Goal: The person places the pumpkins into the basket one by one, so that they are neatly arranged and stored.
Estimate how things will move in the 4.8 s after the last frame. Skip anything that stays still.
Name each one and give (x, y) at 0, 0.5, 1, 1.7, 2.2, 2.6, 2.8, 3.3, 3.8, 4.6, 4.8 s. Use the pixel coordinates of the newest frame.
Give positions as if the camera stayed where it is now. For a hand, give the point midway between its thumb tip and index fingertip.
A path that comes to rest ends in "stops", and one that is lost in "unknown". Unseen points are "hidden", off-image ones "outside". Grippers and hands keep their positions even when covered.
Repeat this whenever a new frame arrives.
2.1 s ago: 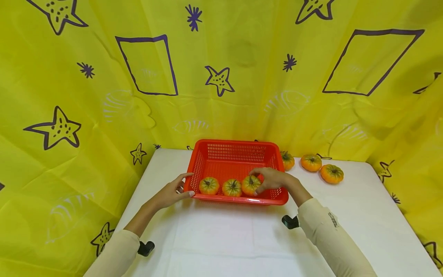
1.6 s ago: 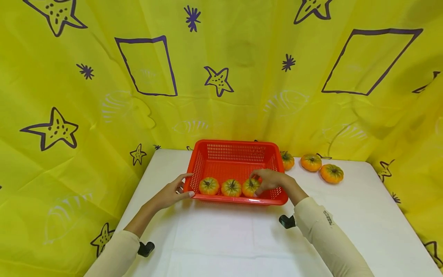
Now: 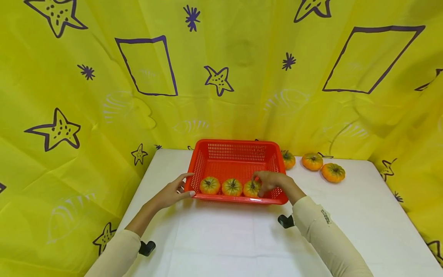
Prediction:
right hand: (259, 191) (259, 190) (260, 182) (275, 167) (296, 160) (316, 159) (323, 159) (332, 163) (340, 167) (338, 175) (337, 175)

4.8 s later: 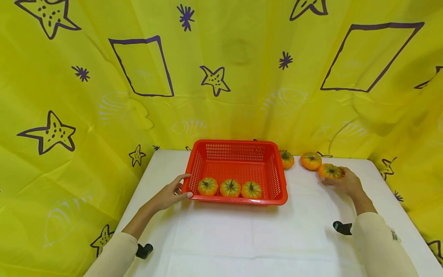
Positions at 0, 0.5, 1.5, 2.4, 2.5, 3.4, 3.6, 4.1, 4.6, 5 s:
small orange pumpkin: (330, 172) (329, 171) (303, 158) (265, 156) (262, 156) (238, 158) (233, 158) (225, 161) (220, 161) (215, 160)
right hand: (336, 174) (336, 171) (312, 156) (273, 154) (269, 154) (244, 157) (239, 157) (230, 160) (224, 160) (219, 159)

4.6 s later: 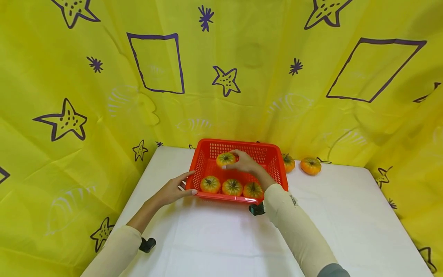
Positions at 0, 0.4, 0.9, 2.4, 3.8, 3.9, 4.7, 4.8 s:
small orange pumpkin: (226, 160) (221, 159) (220, 153) (216, 160) (217, 164) stops
right hand: (229, 159) (224, 158) (224, 153) (221, 160) (223, 161) (224, 159) (242, 141) (250, 140)

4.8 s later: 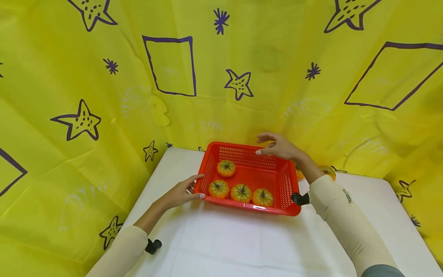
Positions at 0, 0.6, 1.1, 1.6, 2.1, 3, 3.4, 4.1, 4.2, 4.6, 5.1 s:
small orange pumpkin: (328, 173) (328, 173) (328, 173) (328, 173) (325, 174) (323, 174) (323, 175) (330, 170) (330, 169) (327, 162) (308, 157)
right hand: (261, 145) (307, 150) (330, 163) (338, 173) (336, 175) (330, 177) (331, 177) (337, 172) (337, 171) (334, 163) (315, 156)

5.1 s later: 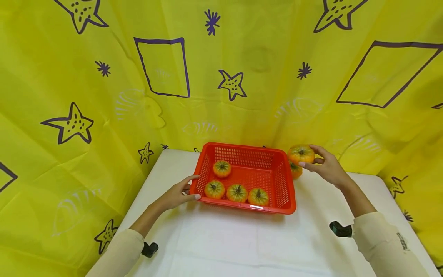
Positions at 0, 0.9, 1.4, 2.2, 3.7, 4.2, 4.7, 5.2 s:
small orange pumpkin: (301, 155) (273, 157) (261, 158) (252, 158) (244, 166) (243, 168) stops
right hand: (308, 155) (279, 157) (267, 157) (257, 157) (249, 166) (248, 167) stops

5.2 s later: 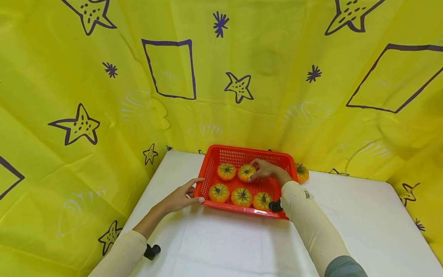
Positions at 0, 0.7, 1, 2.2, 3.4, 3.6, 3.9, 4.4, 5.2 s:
right hand: (253, 173) (254, 174) (254, 174) (259, 168) (314, 162) (316, 167) (314, 171) (307, 172) (306, 174)

